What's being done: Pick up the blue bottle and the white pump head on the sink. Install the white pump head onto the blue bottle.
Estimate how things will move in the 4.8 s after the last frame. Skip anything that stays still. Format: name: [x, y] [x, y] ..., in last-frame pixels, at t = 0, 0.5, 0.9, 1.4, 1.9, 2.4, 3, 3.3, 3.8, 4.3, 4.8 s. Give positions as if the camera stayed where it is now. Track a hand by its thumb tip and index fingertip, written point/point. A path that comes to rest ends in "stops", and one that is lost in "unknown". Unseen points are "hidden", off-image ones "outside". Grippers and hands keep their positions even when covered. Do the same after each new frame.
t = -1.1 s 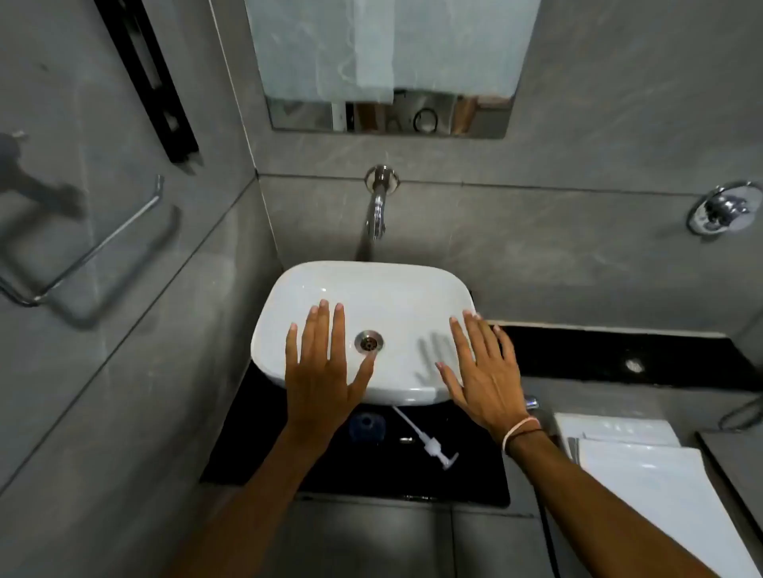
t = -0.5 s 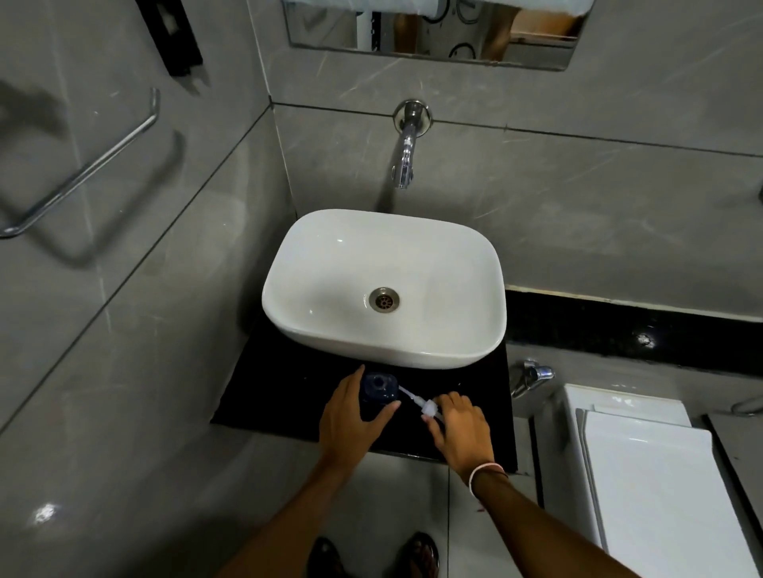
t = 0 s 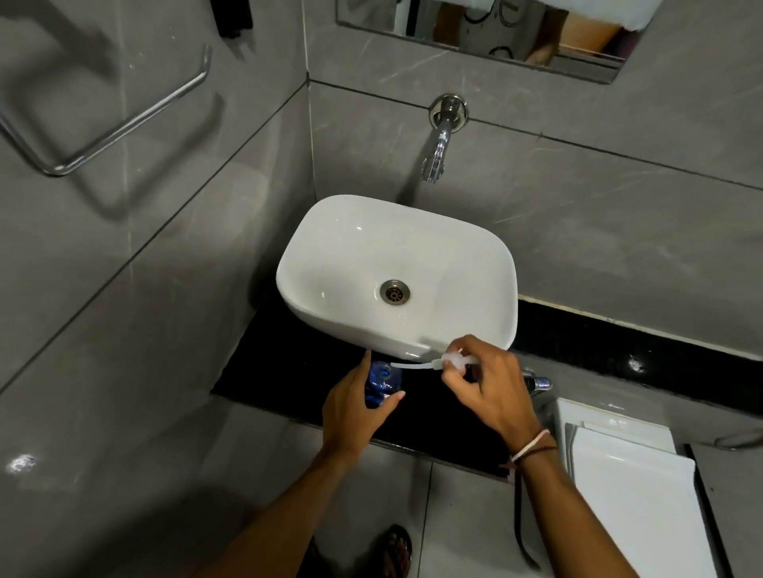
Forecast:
white pump head: [453, 361] [395, 357] [385, 369] [385, 365] [384, 367] [387, 367] [384, 369] [385, 366] stops
left hand: [404, 396]/[367, 353] [398, 395]/[366, 354] [392, 397]/[367, 360] [392, 397]/[367, 362] [389, 396]/[367, 362] [386, 400]/[367, 359] [387, 398]/[368, 360] [388, 397]/[368, 360] [384, 403]/[368, 360] [384, 396]/[369, 361] [386, 395]/[369, 361]
right hand: [447, 364]/[450, 361] [394, 365]/[398, 352] [400, 381]/[377, 351] [374, 381]/[381, 344] [378, 388]/[384, 353] [379, 383]/[392, 363] [382, 385]/[392, 365] [382, 383]/[391, 365] [374, 384]/[383, 359] [380, 380]/[378, 357] [382, 375]/[375, 364]

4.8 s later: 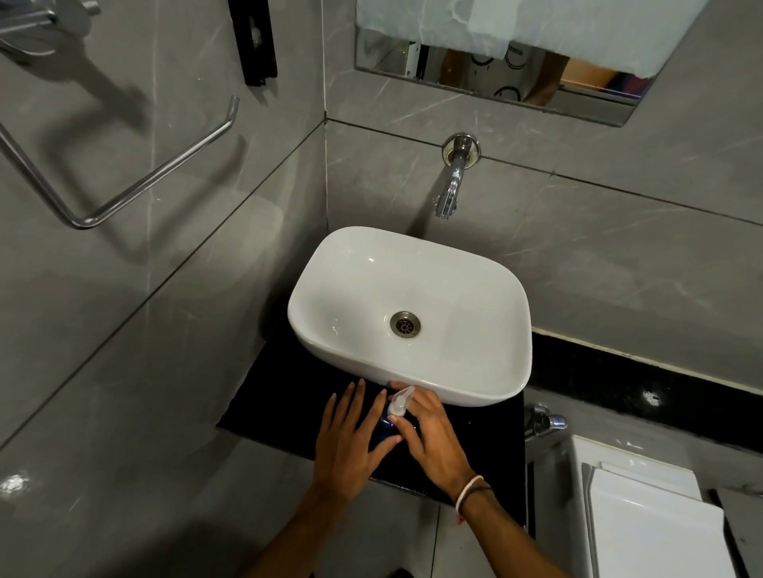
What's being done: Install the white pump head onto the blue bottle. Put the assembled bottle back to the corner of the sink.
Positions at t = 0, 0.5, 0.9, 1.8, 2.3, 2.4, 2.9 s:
blue bottle: [389, 422] [388, 425] [388, 423] [391, 424] [393, 421] [393, 420] [357, 408]
white pump head: [399, 403] [400, 403] [399, 405] [396, 411] [397, 406] [397, 409] [361, 393]
left hand: [396, 435]/[379, 397] [397, 435]/[378, 398] [398, 438]/[378, 398] [400, 441]/[378, 397] [403, 443]/[381, 395] [398, 448]/[366, 389] [351, 435]/[341, 404]
right hand: [393, 414]/[386, 401] [392, 415]/[388, 409] [402, 420]/[418, 384] [401, 421]/[401, 407] [402, 430]/[405, 392] [420, 435]/[427, 404] [370, 431]/[375, 413]

